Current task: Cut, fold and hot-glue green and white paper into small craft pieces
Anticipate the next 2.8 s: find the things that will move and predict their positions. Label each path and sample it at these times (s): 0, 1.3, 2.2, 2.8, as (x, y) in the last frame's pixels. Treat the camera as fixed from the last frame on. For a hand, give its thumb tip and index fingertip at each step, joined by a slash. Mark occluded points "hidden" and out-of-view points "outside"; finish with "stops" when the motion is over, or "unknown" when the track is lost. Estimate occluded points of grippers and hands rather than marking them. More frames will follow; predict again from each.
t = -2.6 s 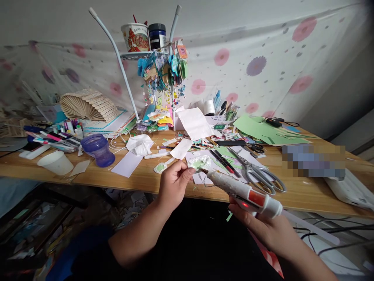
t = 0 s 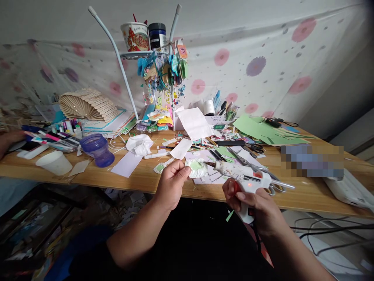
white hot glue gun: (245, 178) (239, 184) (239, 189) (227, 199)
right hand: (236, 194)/(234, 198) (228, 200)/(227, 203) (224, 199)/(223, 196) (223, 203)/(221, 202)

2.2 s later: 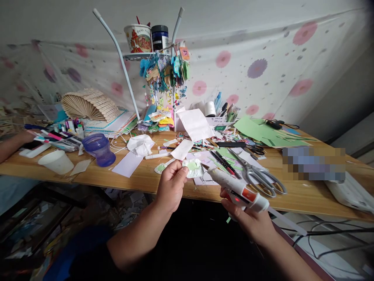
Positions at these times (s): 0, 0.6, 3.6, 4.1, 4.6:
white hot glue gun: (240, 190) (228, 200) hidden hidden (232, 192)

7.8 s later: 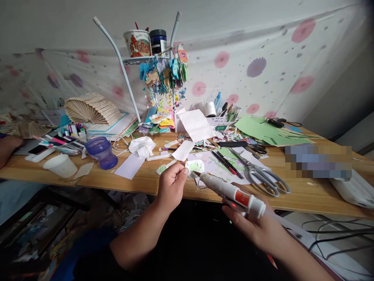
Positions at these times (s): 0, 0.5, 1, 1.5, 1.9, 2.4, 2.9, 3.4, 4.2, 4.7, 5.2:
white hot glue gun: (234, 194) (286, 170) (272, 174) (242, 177) (261, 178) (346, 168) (316, 166) (319, 168) stops
green and white paper craft piece: (195, 166) (203, 169) (215, 173) (206, 175) (189, 171) (182, 176) (164, 175) (162, 170) (169, 169) (173, 175) (173, 175)
left hand: (186, 168)/(184, 180) (197, 169)/(195, 177) (217, 191)/(203, 162) (208, 184)/(202, 165) (187, 178)/(188, 160) (179, 181)/(182, 169) (162, 180)/(161, 170) (162, 176)/(157, 164) (164, 167)/(165, 169) (167, 166)/(168, 169) (150, 154)/(154, 154)
right hand: (225, 204)/(223, 202) (236, 173)/(233, 169) (227, 175)/(225, 172) (214, 178)/(211, 177) (236, 176)/(233, 175) (307, 171)/(317, 175) (296, 170)/(304, 175) (281, 174)/(276, 168) (226, 177)/(222, 176) (221, 176)/(221, 176) (229, 175)/(226, 177)

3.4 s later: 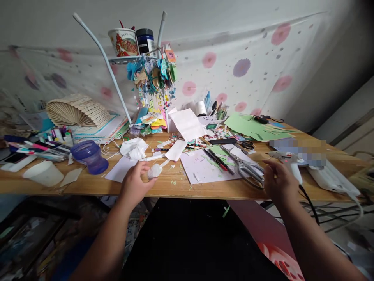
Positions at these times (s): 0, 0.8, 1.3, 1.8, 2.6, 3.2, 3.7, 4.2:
green and white paper craft piece: (154, 171) (161, 170) (166, 176) stops
left hand: (155, 178)/(150, 165) (157, 168)/(158, 170) (159, 167)/(161, 170) (143, 156)/(147, 156) (173, 147)/(171, 147) (192, 156)/(189, 161) (190, 158)/(189, 163) (190, 159)/(189, 164)
right hand: (267, 168)/(262, 163) (217, 174)/(214, 174) (212, 174)/(213, 173) (220, 172)/(217, 174) (233, 162)/(228, 160) (249, 155)/(248, 157) (245, 153)/(246, 153) (246, 154)/(248, 154)

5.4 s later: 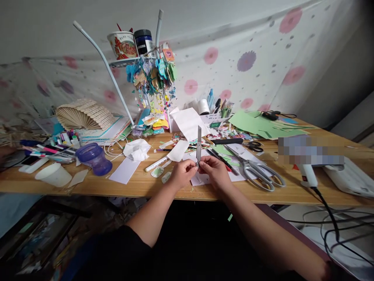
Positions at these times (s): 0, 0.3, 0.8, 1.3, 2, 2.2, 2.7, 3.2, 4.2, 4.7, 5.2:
small metal ruler: (199, 146) (201, 151) (194, 146) (191, 152) (190, 154) (191, 155) (194, 151) (192, 149) (196, 149) (198, 150) (201, 152)
left hand: (197, 168)/(196, 171) (194, 165)/(194, 169) (196, 167)/(197, 170) (198, 167)/(196, 170) (198, 168)/(195, 169) (198, 168)/(195, 169) (200, 168)/(196, 170) (194, 166)/(191, 169) (196, 168)/(192, 173) (197, 171)/(190, 175) (193, 170)/(189, 176)
right hand: (199, 162)/(200, 160) (197, 166)/(197, 167) (199, 164)/(199, 168) (200, 164)/(200, 169) (199, 168)/(199, 166) (200, 169)/(199, 169) (201, 168)/(199, 169) (208, 160)/(208, 161) (199, 163)/(201, 169) (196, 165)/(199, 170) (200, 166)/(200, 173)

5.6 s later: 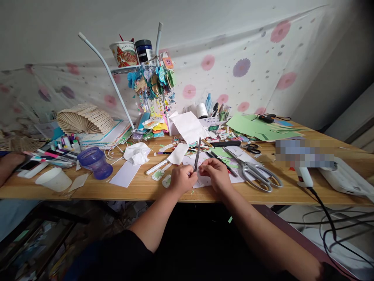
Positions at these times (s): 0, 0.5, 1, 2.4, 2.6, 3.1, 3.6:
small metal ruler: (198, 155) (199, 160) (190, 162) (193, 165) (193, 166) (197, 161) (196, 165)
left hand: (194, 173)/(190, 179) (197, 176)/(195, 180) (198, 172)/(193, 179) (197, 171)/(194, 177) (197, 173)/(193, 177) (198, 170)/(194, 174) (200, 173)/(197, 175)
right hand: (202, 165)/(203, 168) (200, 167)/(202, 171) (200, 172)/(202, 175) (203, 164)/(202, 167) (198, 167)/(198, 169) (201, 166)/(203, 170) (198, 167)/(201, 172)

